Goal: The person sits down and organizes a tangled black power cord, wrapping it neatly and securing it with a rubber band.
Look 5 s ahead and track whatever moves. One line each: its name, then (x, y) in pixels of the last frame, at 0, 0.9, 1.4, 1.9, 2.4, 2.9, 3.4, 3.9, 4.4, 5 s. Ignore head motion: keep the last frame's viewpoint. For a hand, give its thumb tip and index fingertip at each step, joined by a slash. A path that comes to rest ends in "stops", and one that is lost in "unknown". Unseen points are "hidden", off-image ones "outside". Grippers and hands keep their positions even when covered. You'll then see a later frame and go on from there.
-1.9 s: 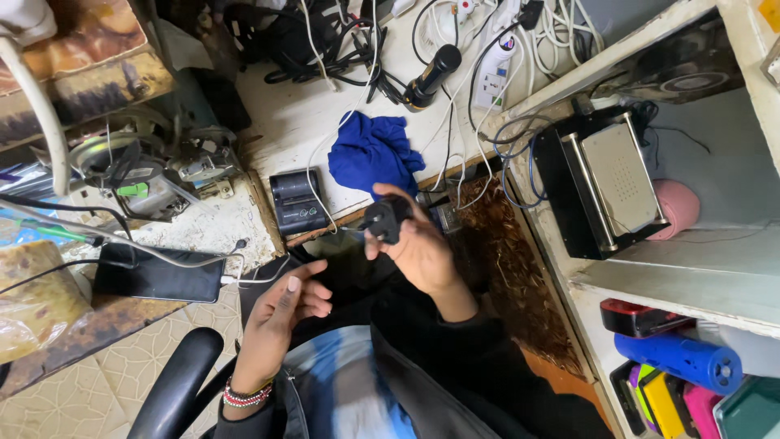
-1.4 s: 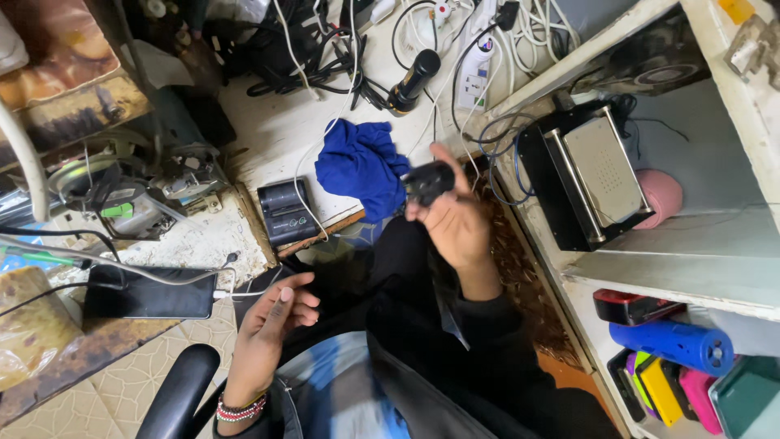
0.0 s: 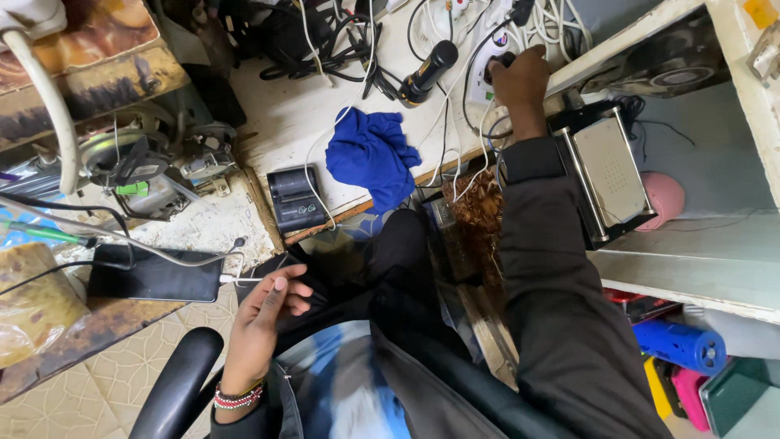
black plug adapter: (497, 67) (490, 70) (487, 71) (482, 75) stops
left hand: (282, 287)/(306, 276) (281, 286)/(305, 275) (291, 278)/(312, 269) (310, 266)/(329, 260) (293, 292)/(315, 281) (288, 294)/(309, 282) (255, 308)/(279, 293) (268, 299)/(291, 285) (249, 309)/(275, 294) (251, 319)/(276, 303)
right hand: (490, 59)/(529, 52) (485, 74)/(500, 71) (490, 82)/(491, 64) (490, 106)/(487, 62) (473, 95)/(481, 73) (283, 128)/(270, 80) (299, 86)/(303, 62) (290, 112)/(271, 78) (212, 105)/(204, 56) (236, 105)/(228, 81)

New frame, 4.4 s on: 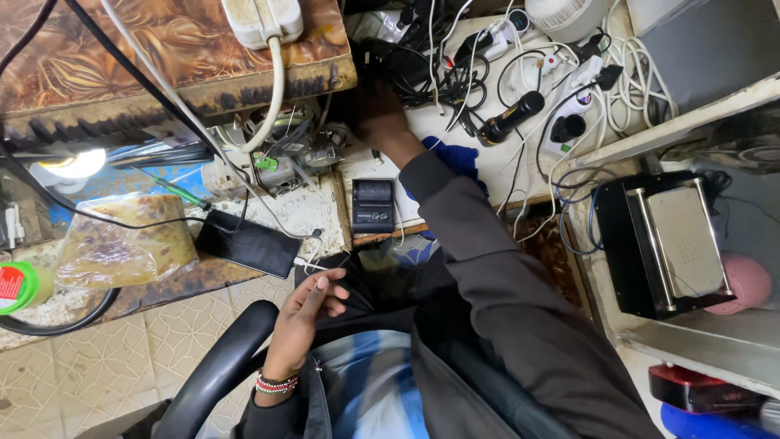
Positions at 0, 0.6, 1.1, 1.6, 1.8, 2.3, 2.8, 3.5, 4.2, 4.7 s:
cup of small screwdrivers: hidden hidden hidden (369, 82) (367, 85) (368, 90) (384, 91) (378, 126) (382, 129) (386, 128)
blue screwdriver with white cap: hidden hidden hidden (394, 136) (394, 136) (390, 144) (436, 139) (433, 124) (430, 108) (429, 111)
small black screwdriver: (375, 152) (375, 152) (375, 152) (375, 152) (375, 152) (398, 155) (417, 157) (393, 147) (404, 134) hidden
left hand: (324, 286)/(345, 280) (324, 296)/(345, 288) (312, 298)/(335, 290) (338, 278)/(358, 274) (387, 213)/(382, 195) (397, 153)/(385, 158) (407, 146)/(410, 142) (387, 147)/(396, 148) (393, 166)/(370, 151) (404, 153)/(366, 117)
right hand: (334, 114)/(338, 76) (351, 117)/(349, 98) (340, 113)/(339, 68) (352, 108)/(370, 90) (361, 109)/(374, 98) (355, 127)/(367, 83) (399, 132)/(397, 98) (363, 123)/(380, 97) (403, 142)/(401, 128) (398, 152)/(397, 137)

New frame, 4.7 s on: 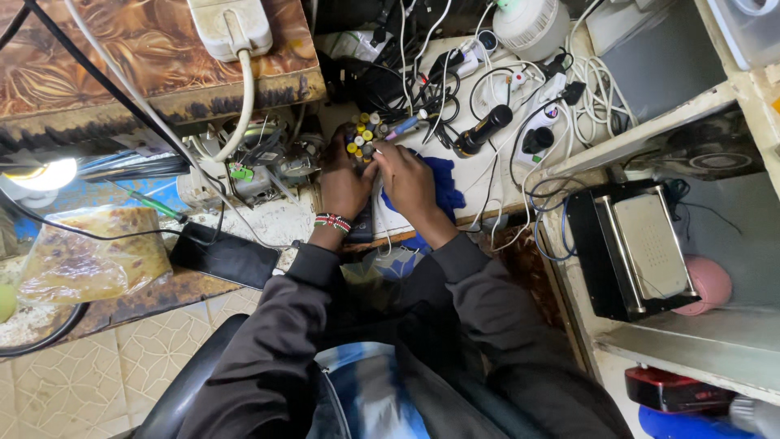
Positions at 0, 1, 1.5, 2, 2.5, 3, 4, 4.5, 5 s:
cup of small screwdrivers: (364, 140) (211, 320) (232, 261) (265, 229) (271, 228) stops
black power cord: hidden hidden hidden hidden hidden hidden (448, 139) (463, 244) (437, 238)
yellow rubber band: hidden hidden hidden hidden hidden hidden hidden (466, 251) (426, 272)
blue screwdriver with white cap: (406, 124) (258, 292) (274, 233) (309, 207) (317, 200) (321, 210) stops
left hand: (383, 165)/(345, 130) (257, 335)/(201, 297) (271, 272)/(211, 248) (292, 246)/(245, 214) (297, 261)/(232, 222) (257, 307)/(256, 295) (325, 298)/(327, 284) (441, 292)/(437, 255) (421, 299)/(415, 252)
right hand: (377, 163)/(375, 150) (410, 240)/(404, 222) (404, 248)/(398, 236) (405, 263)/(395, 255) (396, 195)/(387, 190) (365, 100)/(370, 48) (478, 124)/(452, 120) (484, 243)/(441, 252) (447, 248)/(427, 239)

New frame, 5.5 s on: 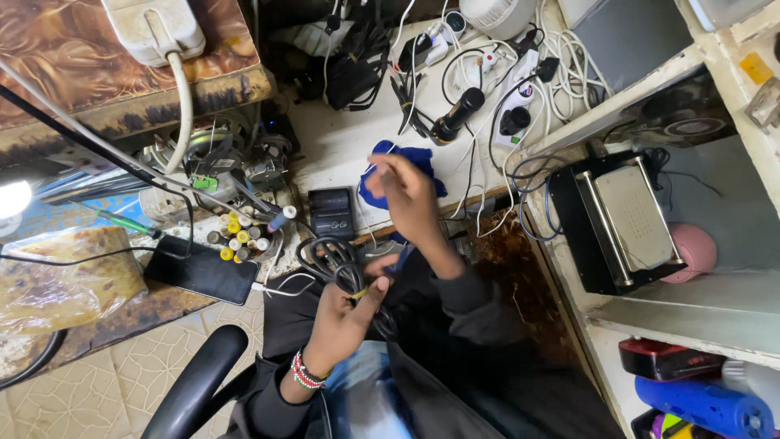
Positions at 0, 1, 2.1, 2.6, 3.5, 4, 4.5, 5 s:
black power cord: (347, 278) (369, 299) (358, 272) (374, 295) (365, 290) (366, 288) (343, 294) (380, 284)
black laptop charger with coiled cable: (353, 76) (374, 79) (468, 181) (387, 108) (364, 117) stops
yellow rubber band: (360, 293) (376, 326) (357, 299) (368, 326) (365, 306) (353, 306) (342, 305) (381, 287)
left hand: (389, 286)/(401, 267) (405, 330)/(422, 323) (390, 292)/(380, 257) (403, 327)/(400, 286) (356, 287)/(392, 279) (386, 292)/(402, 281) (343, 284)/(379, 271) (367, 272)/(407, 281)
right hand: (384, 174)/(371, 168) (379, 78)/(378, 67) (506, 194)/(527, 143) (391, 114)/(409, 78) (422, 234)/(407, 233) (407, 258)/(418, 238) (394, 205)/(405, 175) (393, 296)/(394, 282)

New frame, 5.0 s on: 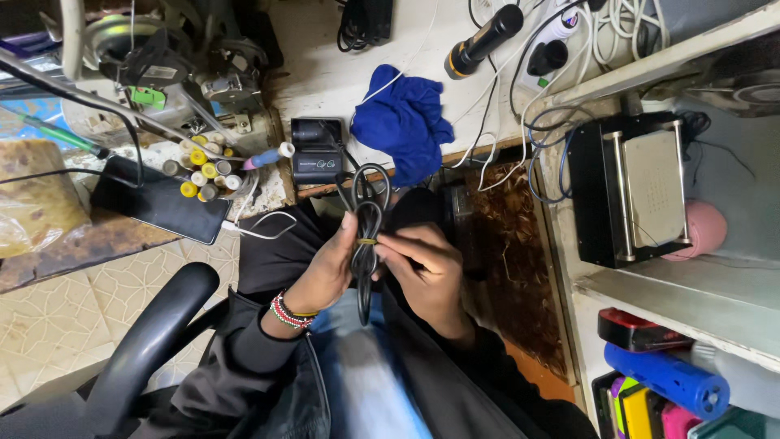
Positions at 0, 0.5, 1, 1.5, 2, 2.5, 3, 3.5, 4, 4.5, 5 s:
black power cord: (366, 238) (365, 241) (375, 224) (359, 213) (382, 249) (365, 211) (356, 226) (360, 246) (375, 252) (372, 248) (373, 239)
yellow rubber band: (367, 241) (377, 245) (385, 252) (371, 260) (430, 267) (385, 261) (379, 244) hidden hidden hidden hidden
left hand: (352, 222)/(396, 236) (368, 225)/(385, 234) (371, 207)/(385, 239) (367, 203)/(370, 247) (412, 282)/(405, 279) (385, 206)/(388, 236) (346, 173)/(372, 195) (331, 200)/(351, 226) (371, 222)/(380, 235) (386, 248)/(381, 253) (398, 240)/(391, 244)
right hand: (379, 253)/(382, 239) (404, 260)/(397, 263) (434, 301)/(424, 323) (409, 302)/(398, 320) (467, 284)/(466, 304) (405, 315)/(397, 326) (361, 314)/(387, 317) (380, 277)/(386, 267) (398, 251)/(420, 205) (406, 253)/(413, 223) (413, 248)/(407, 250)

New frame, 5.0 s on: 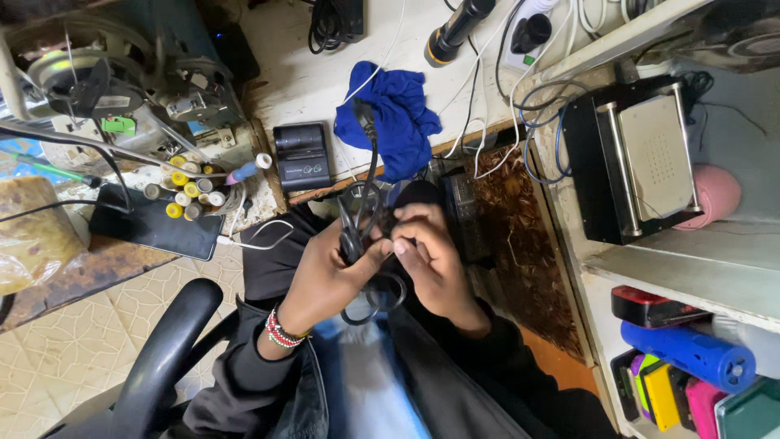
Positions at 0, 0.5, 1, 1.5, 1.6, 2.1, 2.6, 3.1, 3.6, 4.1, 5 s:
black power cord: (362, 244) (359, 279) (350, 274) (335, 290) (350, 291) (348, 292) (340, 260) (329, 258) (344, 267) (342, 272) (381, 220)
yellow rubber band: hidden (392, 254) (384, 247) (367, 284) (380, 283) (372, 277) (361, 252) (357, 244) hidden hidden hidden
left hand: (386, 242)/(381, 247) (388, 258)/(372, 277) (372, 252)/(354, 275) (367, 270)/(371, 280) (377, 271)/(386, 272) (364, 272)/(374, 285) (357, 246)/(346, 256) (353, 244)/(349, 263) (369, 256)/(379, 248) (367, 249)/(363, 283) (398, 231)/(405, 212)
right hand: (403, 248)/(398, 251) (398, 253)/(407, 270) (410, 243)/(427, 262) (384, 198)/(388, 192) (301, 202)/(305, 180) (115, 99)/(124, 79) (383, 260)/(371, 247) (369, 257)/(369, 243) (462, 195)/(464, 173) (99, 126)/(77, 108) (417, 230)/(407, 207)

